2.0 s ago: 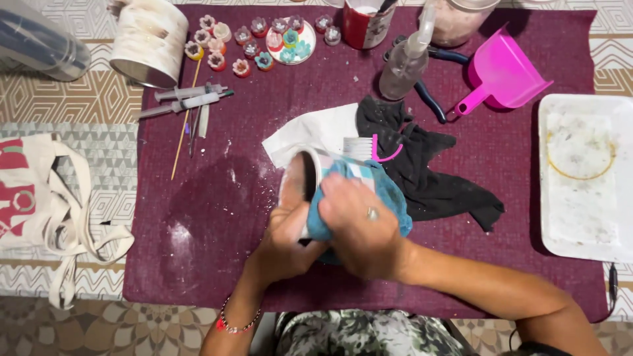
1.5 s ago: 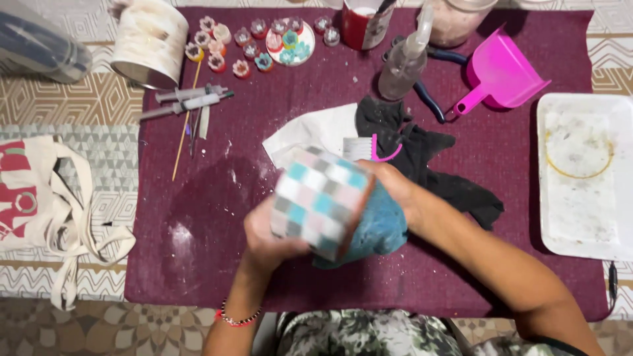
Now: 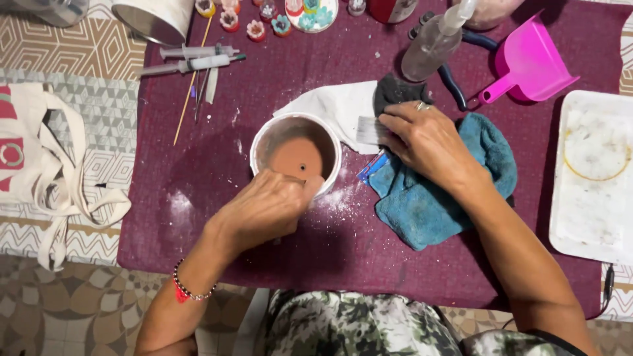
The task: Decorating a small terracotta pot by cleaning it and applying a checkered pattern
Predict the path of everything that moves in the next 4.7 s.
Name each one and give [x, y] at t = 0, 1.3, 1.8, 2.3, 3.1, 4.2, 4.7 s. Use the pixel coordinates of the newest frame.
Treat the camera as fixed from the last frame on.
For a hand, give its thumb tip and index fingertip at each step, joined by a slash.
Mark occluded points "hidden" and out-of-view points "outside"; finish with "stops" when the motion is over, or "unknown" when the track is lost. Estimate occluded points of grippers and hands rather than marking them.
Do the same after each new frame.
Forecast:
teal cloth: [440, 193] [438, 195] [432, 192] [372, 205] [352, 196] [350, 158] [358, 156]
left hand: [296, 196]/[310, 193] [402, 185]/[405, 190] [457, 252]/[444, 182] [371, 248]/[348, 199] [293, 177]/[305, 164] [321, 198]/[215, 147] [322, 204]/[246, 140]
right hand: [384, 138]/[381, 123] [450, 164]/[464, 132] [449, 214]/[457, 192] [386, 223]/[379, 226] [408, 163]/[371, 176] [278, 185]/[273, 178] [284, 177]/[266, 166]

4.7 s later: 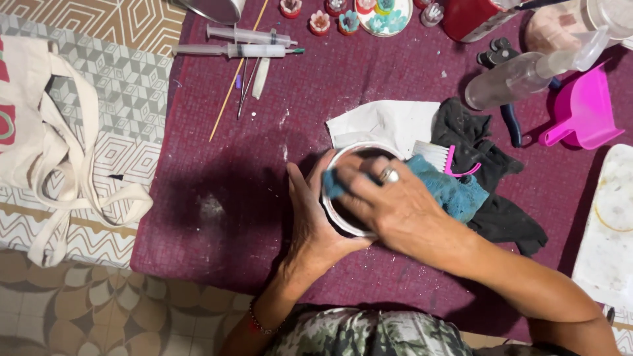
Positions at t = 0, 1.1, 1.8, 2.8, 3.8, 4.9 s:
teal cloth: [440, 193] [446, 204] [445, 207] [450, 215] [477, 250] [418, 280]
clear spray bottle: [519, 77] [519, 77] [519, 77] [519, 77] [519, 77] [459, 245]
left hand: [386, 235]/[319, 157] [378, 225]/[320, 151] [371, 220]/[314, 153] [379, 223]/[297, 161] [482, 286]/[469, 280] [419, 326]/[415, 271]
right hand: [355, 203]/[336, 188] [385, 250]/[379, 240] [376, 247]/[367, 233] [367, 251]/[358, 245] [580, 155]/[597, 152] [459, 238]/[446, 189]

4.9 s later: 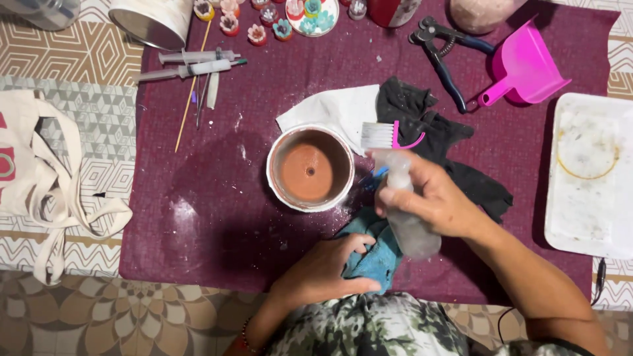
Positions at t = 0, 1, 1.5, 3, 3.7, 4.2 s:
teal cloth: [372, 249] [374, 237] [376, 245] [399, 229] [413, 214] [388, 218]
clear spray bottle: [408, 211] [406, 249] [411, 228] [480, 91] [496, 107] [496, 109]
left hand: [374, 290]/[372, 243] [366, 287]/[367, 258] [336, 265]/[356, 261] [372, 229]/[379, 219] [396, 219]/[366, 232] [384, 230]/[348, 192]
right hand: [384, 197]/[371, 156] [373, 242]/[376, 238] [386, 220]/[377, 196] [472, 77]/[516, 35] [497, 92]/[544, 52] [506, 145]/outside

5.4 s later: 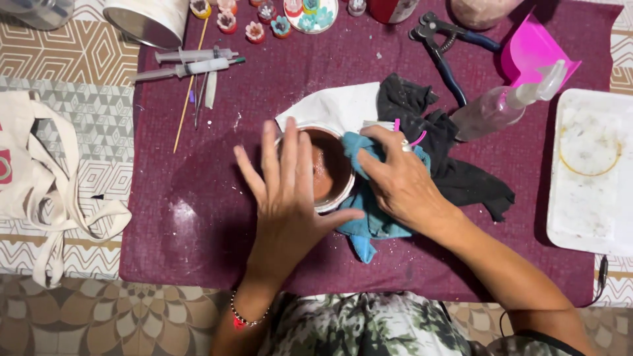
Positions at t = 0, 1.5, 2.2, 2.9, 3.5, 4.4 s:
checkered terracotta pot: [316, 168] [315, 163] [311, 164] [308, 166] [307, 167] [297, 171]
teal cloth: [376, 198] [372, 198] [363, 183] [358, 178] [357, 179] [360, 158]
left hand: [370, 217]/[303, 136] [354, 188]/[296, 127] [353, 192]/[288, 128] [346, 182]/[270, 136] [348, 186]/[262, 135] [336, 202]/[233, 147]
right hand: [378, 170]/[354, 151] [374, 177]/[358, 161] [332, 144]/[327, 137] [310, 138]/[313, 133] [305, 141]/[301, 134] [284, 185]/[276, 178]

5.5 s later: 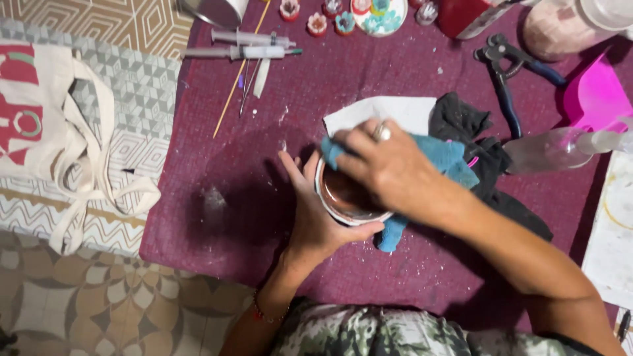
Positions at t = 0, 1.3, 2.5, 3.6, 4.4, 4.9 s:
checkered terracotta pot: [354, 184] [350, 181] [358, 178] [362, 182] [372, 182] [354, 150]
teal cloth: [430, 168] [420, 171] [427, 192] [435, 192] [438, 206] [432, 224]
left hand: [382, 222]/[286, 157] [380, 218]/[286, 154] [360, 197]/[319, 152] [377, 217]/[326, 156] [365, 215]/[357, 212] [381, 195]/[359, 194]
right hand: [338, 172]/[330, 152] [324, 182]/[335, 189] [349, 250]/[344, 233] [360, 245]/[355, 236] [464, 290]/[490, 284] [484, 246]/[460, 212]

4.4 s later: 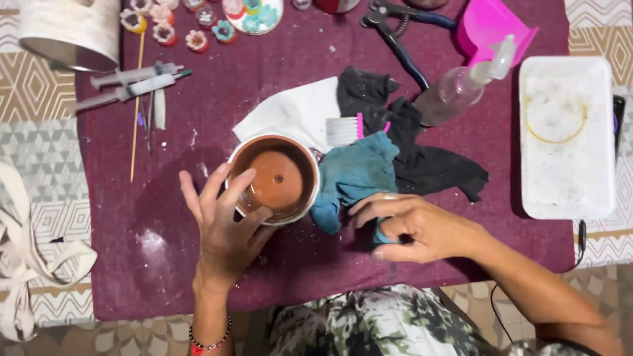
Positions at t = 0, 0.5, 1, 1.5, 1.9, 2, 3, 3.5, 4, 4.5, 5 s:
checkered terracotta pot: [274, 179] [225, 159] [254, 170] [259, 173] stops
teal cloth: [356, 178] [355, 197] [402, 153] [411, 157] stops
small blue razor blade packet: hidden hidden [340, 172] [335, 165] [318, 155] [323, 166] [314, 181] [313, 187] [307, 195] [304, 196] [326, 157]
left hand: [280, 212]/[267, 213] [268, 193]/[248, 198] [296, 194]/[280, 198] [305, 201]/[232, 176] [302, 201]/[222, 169] [301, 198]/[220, 170] [300, 199]/[215, 172] [302, 200]/[216, 172] [298, 197]/[215, 174] [298, 199]/[214, 176] [218, 195]/[162, 175]
right hand: [374, 256]/[406, 240] [383, 208]/[359, 181] [367, 198]/[370, 167] [340, 161]/[337, 162] [322, 162]/[314, 142] [323, 172]/[318, 153] [313, 187]/[305, 167] [315, 194]/[308, 175] [308, 202]/[302, 184] [307, 203]/[297, 187] [345, 150]/[335, 141]

